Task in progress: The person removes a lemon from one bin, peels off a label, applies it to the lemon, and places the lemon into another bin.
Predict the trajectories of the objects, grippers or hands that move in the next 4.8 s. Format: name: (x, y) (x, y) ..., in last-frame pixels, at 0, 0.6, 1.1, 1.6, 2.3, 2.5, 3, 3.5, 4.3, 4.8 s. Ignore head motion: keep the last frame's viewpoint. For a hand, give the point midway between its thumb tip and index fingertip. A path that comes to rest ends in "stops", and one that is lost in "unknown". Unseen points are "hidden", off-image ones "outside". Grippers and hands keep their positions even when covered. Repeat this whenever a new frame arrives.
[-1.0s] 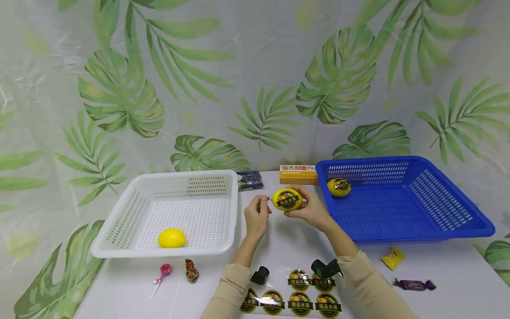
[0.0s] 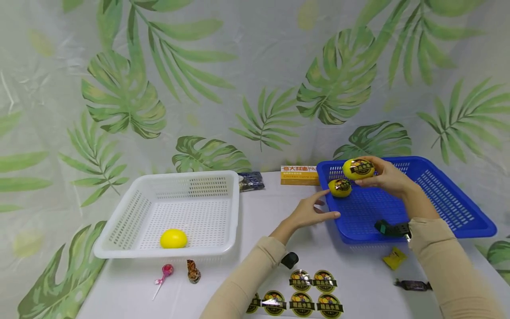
yellow lemon: (359, 169) (371, 175) (365, 184) (362, 187) stops
left hand: (335, 201) (336, 202) (335, 202) (335, 202) (336, 201) (336, 202) (308, 199) (208, 189) (176, 213) (181, 234)
right hand: (357, 171) (370, 177) (366, 185) (370, 189) (374, 189) (377, 186) (351, 156) (273, 175) (233, 206) (233, 206)

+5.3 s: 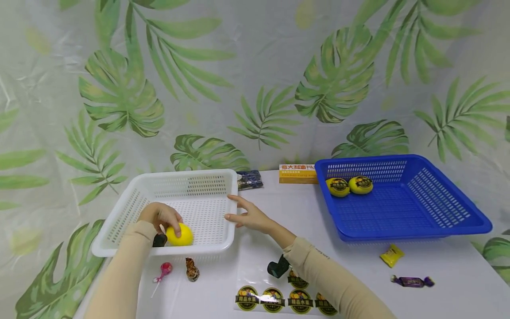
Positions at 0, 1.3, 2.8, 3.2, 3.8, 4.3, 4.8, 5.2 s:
yellow lemon: (179, 235) (251, 222) (286, 236) (285, 226) stops
sheet of round fruit labels: (286, 289) (286, 289) (289, 286) (291, 282) (291, 283) (290, 280) (297, 273) (291, 264)
round black and gold label: (297, 280) (297, 280) (299, 274) (302, 270) (302, 271) (301, 268) (310, 263) (303, 255)
left hand: (186, 232) (254, 222) (288, 234) (278, 243) (280, 267) (278, 258) (274, 252) (268, 242)
right hand: (232, 205) (283, 225) (317, 276) (318, 268) (314, 268) (298, 262) (306, 253) (310, 249)

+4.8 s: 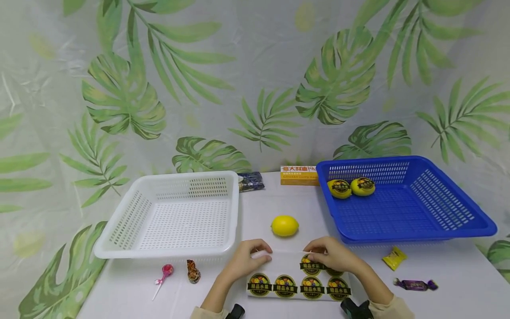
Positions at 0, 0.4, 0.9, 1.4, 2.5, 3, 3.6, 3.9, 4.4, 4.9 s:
yellow lemon: (284, 226) (284, 226) (284, 226) (284, 226) (284, 226) (284, 226) (284, 226) (284, 226) (284, 230) (284, 206)
sheet of round fruit labels: (298, 276) (292, 266) (285, 271) (279, 272) (275, 277) (275, 277) (281, 281) stops
round black and gold label: (311, 265) (304, 257) (298, 261) (290, 262) (283, 260) (282, 263) (277, 235) (275, 229) (274, 229) (277, 209)
left hand: (275, 254) (269, 244) (270, 260) (285, 254) (291, 253) (286, 252) (277, 227) (274, 220) (271, 220) (274, 197)
right hand: (307, 255) (311, 251) (307, 253) (301, 251) (302, 245) (301, 248) (307, 246) (297, 230) (284, 229) (286, 204)

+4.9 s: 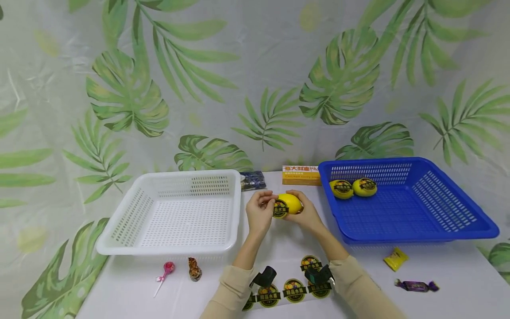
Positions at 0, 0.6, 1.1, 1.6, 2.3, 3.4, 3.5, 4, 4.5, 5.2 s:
yellow lemon: (288, 205) (288, 204) (287, 206) (286, 207) (282, 211) (286, 208) (286, 208) (286, 213) (286, 212) (298, 210)
round black and gold label: (280, 208) (285, 204) (284, 206) (284, 207) (279, 210) (286, 207) (285, 207) (286, 211) (285, 211) (299, 210)
left hand: (276, 197) (281, 190) (288, 199) (290, 201) (285, 208) (283, 201) (286, 204) (280, 206) (287, 210) (280, 202)
right hand: (288, 203) (284, 203) (284, 205) (283, 205) (282, 211) (285, 208) (286, 209) (285, 213) (286, 212) (297, 210)

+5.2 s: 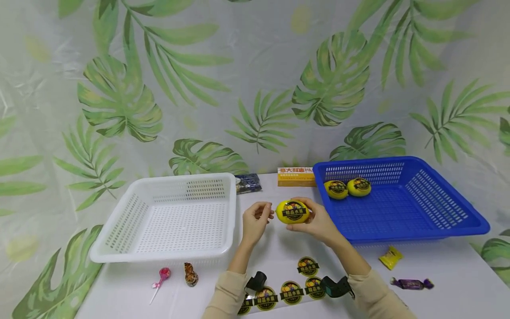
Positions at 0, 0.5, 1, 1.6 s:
yellow lemon: (292, 212) (320, 208) (364, 189) (391, 173)
round black and gold label: (294, 211) (321, 206) (368, 187) (394, 171)
left hand: (275, 204) (293, 200) (325, 194) (332, 196)
right hand: (292, 212) (318, 207) (363, 190) (387, 175)

